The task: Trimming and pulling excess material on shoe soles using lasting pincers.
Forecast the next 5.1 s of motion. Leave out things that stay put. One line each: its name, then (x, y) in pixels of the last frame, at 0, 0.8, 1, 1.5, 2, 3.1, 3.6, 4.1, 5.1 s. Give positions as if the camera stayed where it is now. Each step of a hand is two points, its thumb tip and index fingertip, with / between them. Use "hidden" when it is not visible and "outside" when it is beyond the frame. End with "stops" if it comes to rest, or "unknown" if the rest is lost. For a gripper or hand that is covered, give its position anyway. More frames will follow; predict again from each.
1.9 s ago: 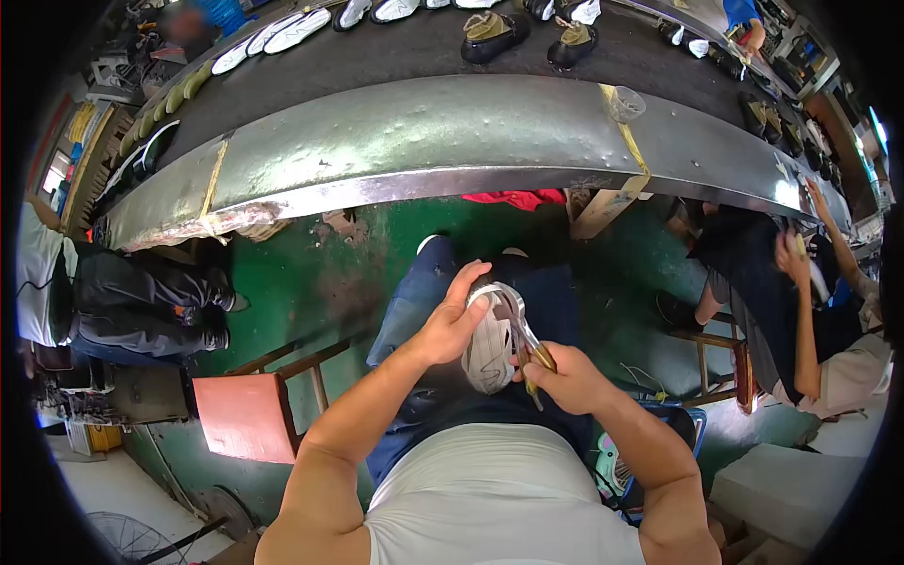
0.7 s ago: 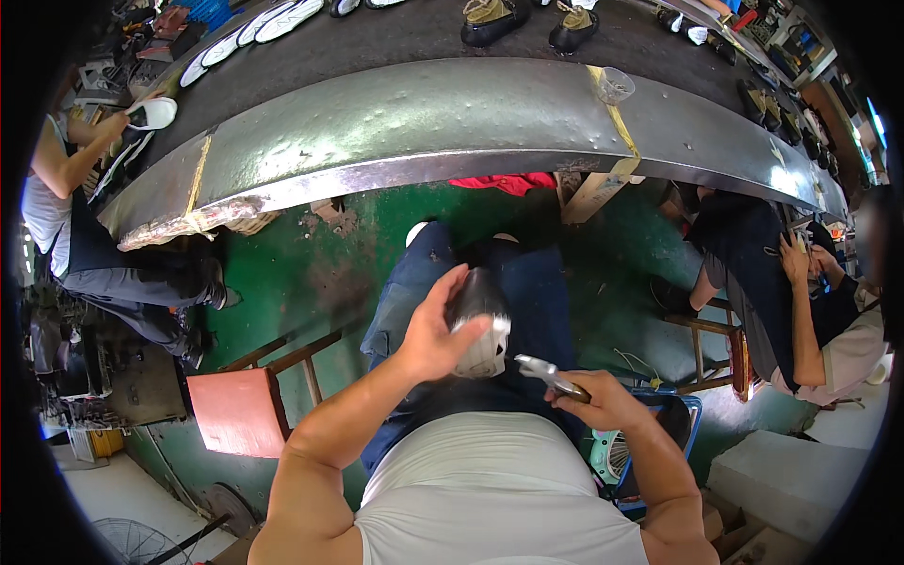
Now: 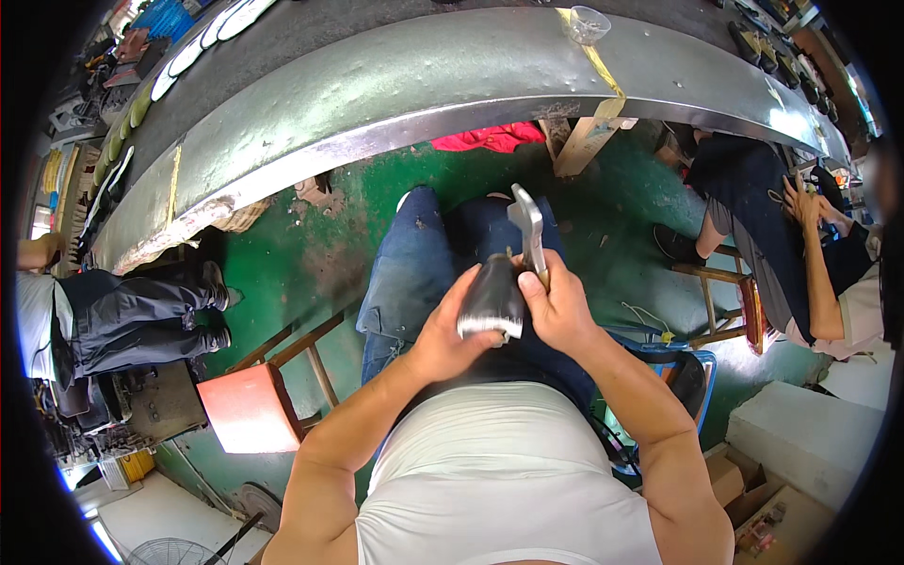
metal lasting pincers: (533, 237) (552, 241) (565, 257) (529, 313) (516, 324) (530, 273) (556, 302) (566, 294) (538, 289)
black and olive shoe with white insole: (492, 299) (501, 292) (505, 290) (515, 292) (503, 282) (507, 286) (503, 271) (493, 296) (506, 294)
left hand: (497, 341)/(477, 271) (479, 299)/(500, 269) (482, 320)/(496, 271) (489, 333)/(487, 281) (458, 274)/(471, 278) (484, 306)/(469, 279) (469, 323)/(458, 259) (508, 283)/(493, 241) (496, 272)/(486, 281)
right hand: (520, 276)/(521, 261) (536, 267)/(540, 262) (556, 284)/(557, 280) (563, 326)/(558, 299) (526, 353)/(533, 340) (537, 302)/(546, 298) (553, 335)/(553, 320) (565, 323)/(563, 313) (556, 318)/(567, 320)

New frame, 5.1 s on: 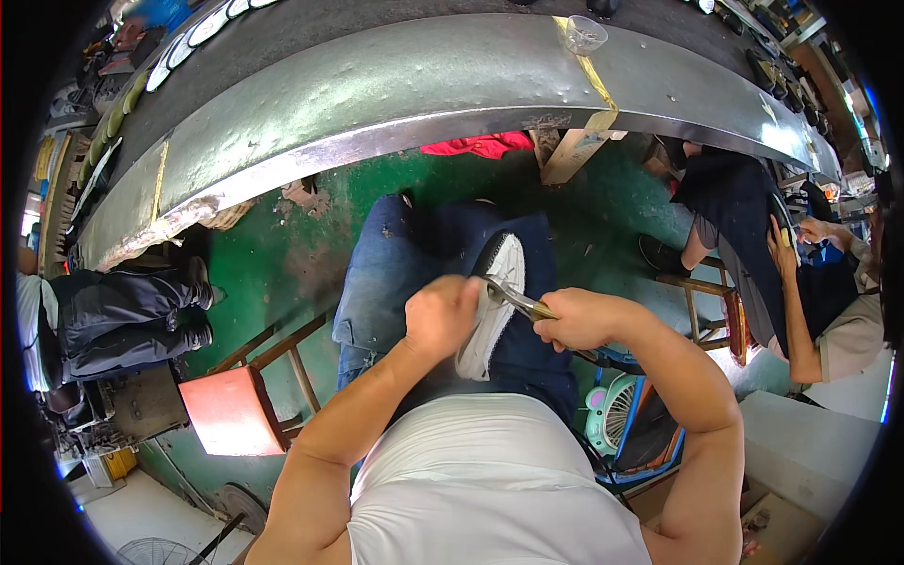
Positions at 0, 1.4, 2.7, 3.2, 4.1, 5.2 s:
metal lasting pincers: (521, 302) (528, 280) (518, 321) (545, 310) (541, 270) (528, 291)
black and olive shoe with white insole: (489, 307) (479, 303) (489, 304) (476, 176) outside outside
black and olive shoe with white insole: hidden hidden hidden outside outside (331, 43)
black and olive shoe with white insole: hidden hidden hidden outside outside (283, 42)
left hand: (479, 284)/(469, 293) (487, 286)/(459, 271) (487, 360)/(451, 289) (422, 220)/(422, 163) outside (270, 81)/(249, 105)
right hand: (538, 332)/(549, 334) (537, 307)/(548, 317) (536, 338)/(545, 340) (557, 321)/(547, 340) (554, 274)/(536, 294) (542, 296)/(525, 320)

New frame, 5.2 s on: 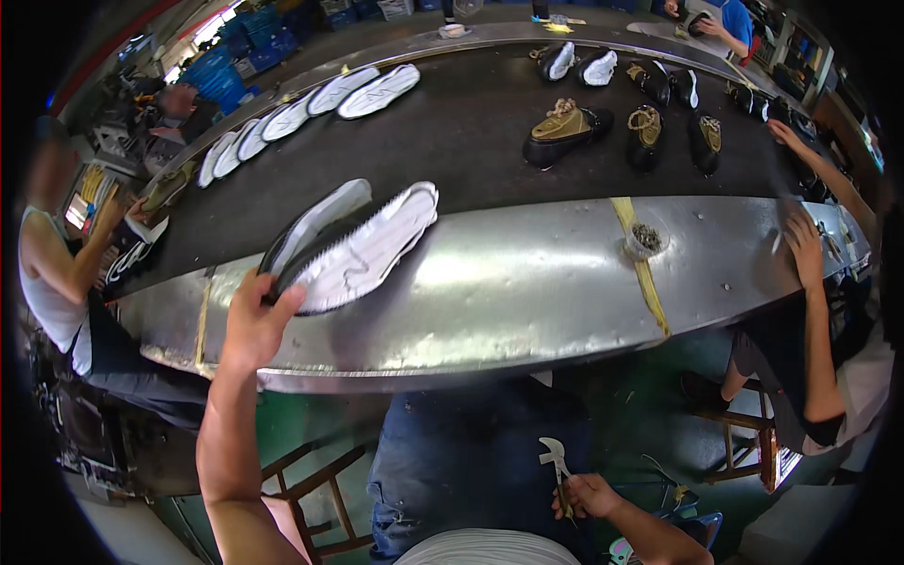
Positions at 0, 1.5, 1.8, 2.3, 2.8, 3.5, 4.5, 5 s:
metal lasting pincers: (559, 470) (492, 489) (554, 450) (537, 507) (523, 495) (591, 489) (558, 470) (526, 515)
black and olive shoe with white insole: (362, 254) (498, 521) (490, 512) (497, 509) (492, 510) (489, 541) (508, 494) (515, 491)
black and olive shoe with white insole: (314, 226) (293, 301) stops
left hand: (302, 293)/(284, 306) (500, 491)/(503, 451) (494, 484)/(492, 446) (492, 476)/(495, 445) (491, 476)/(493, 445) (496, 540)/(475, 508) (487, 512)/(496, 465) (478, 490)/(493, 473)
right hand: (571, 477)/(554, 494) (523, 492)/(516, 474) (545, 477)/(547, 472) (528, 526)/(524, 527) (533, 522)/(544, 512) (559, 526)/(563, 504) (547, 503)/(555, 493) (548, 529)/(554, 518)

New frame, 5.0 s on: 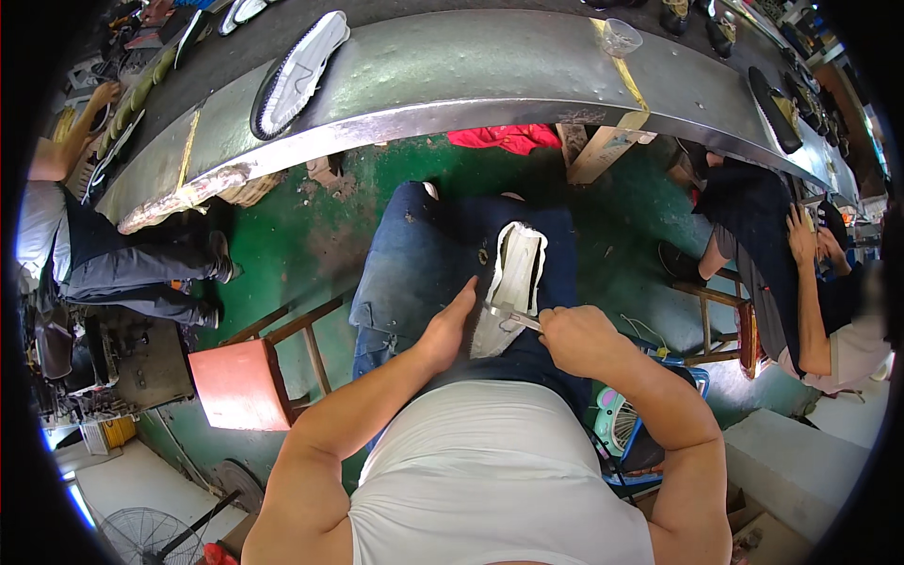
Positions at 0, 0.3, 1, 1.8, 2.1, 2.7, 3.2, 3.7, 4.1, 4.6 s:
metal lasting pincers: (521, 319) (526, 322) (538, 260) (594, 294) (573, 299) (528, 301) (526, 299) (524, 295) (550, 269) (520, 282)
black and olive shoe with white insole: (508, 290) (506, 282) (514, 281) (507, 253) (501, 298) (503, 295) stops
left hand: (469, 287)/(482, 281) (472, 283)/(471, 269) (507, 299)/(518, 263) (522, 273)/(511, 187) (517, 289)/(512, 251) (479, 284)/(485, 273) (492, 280)/(481, 252) (493, 285)/(482, 243) (498, 283)/(508, 254) (501, 294)/(471, 249)
right hand: (546, 336)/(551, 324) (542, 346)/(547, 331) (542, 276)/(551, 273) (576, 320)/(577, 308) (574, 334)/(572, 313) (548, 327)/(559, 320) (534, 317)/(541, 306) (519, 319)/(520, 321) (546, 288)/(542, 299) (527, 305)/(540, 306)

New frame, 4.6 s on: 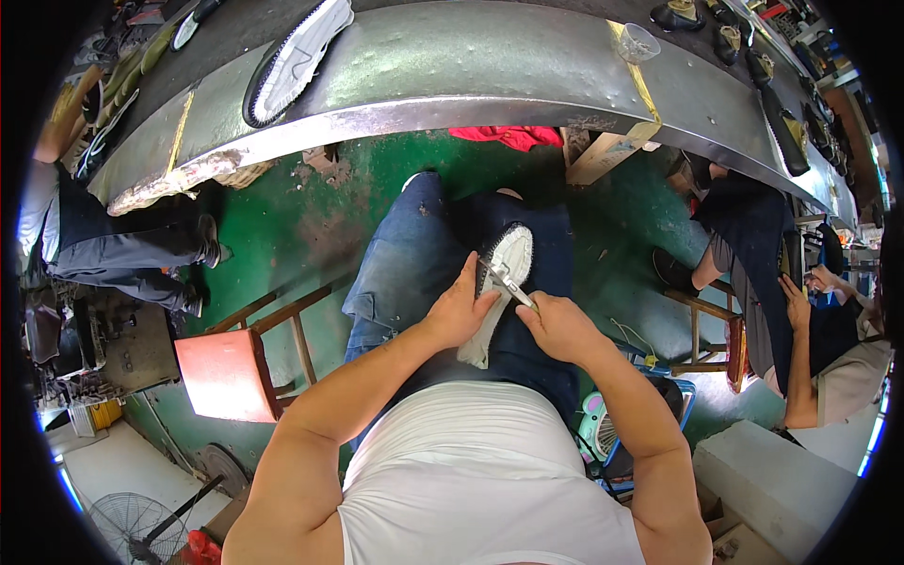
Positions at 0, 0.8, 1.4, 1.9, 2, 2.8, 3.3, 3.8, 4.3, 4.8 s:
metal lasting pincers: (514, 288) (541, 320) (535, 312) (539, 308) (537, 307) (531, 314) (512, 300) (520, 292) (500, 280) (522, 298)
black and olive shoe with white insole: (497, 294) (491, 292) outside outside stops
black and olive shoe with white insole: (297, 61) (297, 61) (297, 61) (297, 61) (291, 71) (455, 287) (471, 296) (473, 292) (462, 289) (469, 289)
left hand: (493, 298)/(466, 251) (474, 328)/(466, 278) outside outside (344, 9)/outside (443, 240)/(441, 201) (464, 254)/(473, 219) (474, 249)/(474, 217) (457, 253)/(465, 221) (472, 247)/(473, 216)
right hand: (520, 312)/(533, 313) (538, 341)/(536, 347) (545, 322)/(526, 334) (552, 314)/(530, 331) (548, 314)/(528, 332) (527, 351)/(524, 333) (500, 330)/(489, 324) (513, 315)/(506, 313) (505, 307)/(512, 295) (525, 335)/(532, 334)

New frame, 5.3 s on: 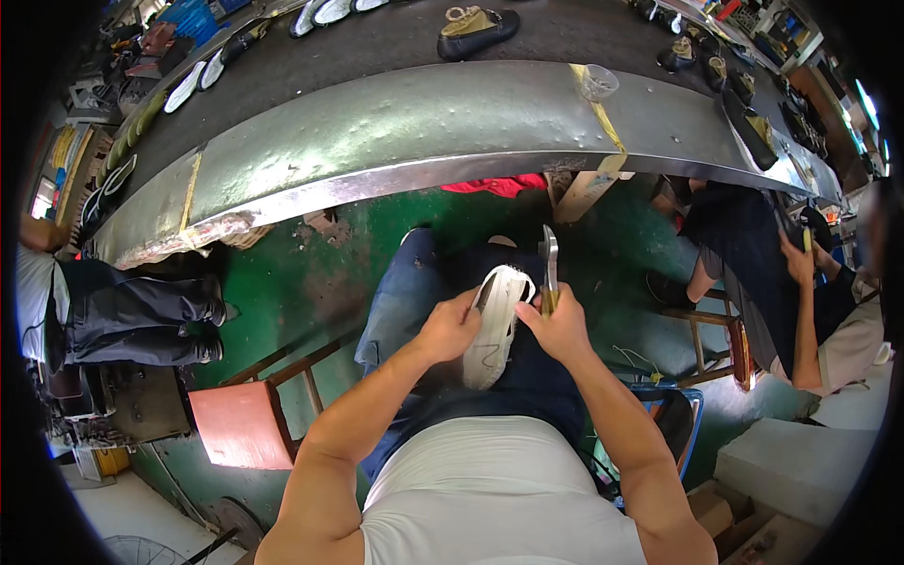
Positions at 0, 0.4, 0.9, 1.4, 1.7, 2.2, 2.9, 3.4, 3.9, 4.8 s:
metal lasting pincers: (549, 271) (542, 289) (555, 329) (510, 355) (516, 349) (547, 324) (566, 318) (574, 326) (532, 338) (532, 343)
left hand: (478, 312)/(488, 289) (488, 323)/(497, 301) (484, 360)/(486, 306) (469, 318)/(482, 316) (463, 309)/(471, 310) (494, 332)/(501, 297) (487, 374)/(477, 307) (516, 266)/(495, 242) (486, 319)/(480, 324) (499, 309)/(491, 294)
right hand: (516, 306)/(542, 298) (523, 324)/(534, 310) (557, 356)/(564, 349) (529, 381)/(536, 368) (528, 375)/(532, 358) (553, 352)/(560, 355) (556, 344)/(557, 336) (565, 349)/(564, 339) (539, 366)/(544, 366) (529, 363)/(526, 368)

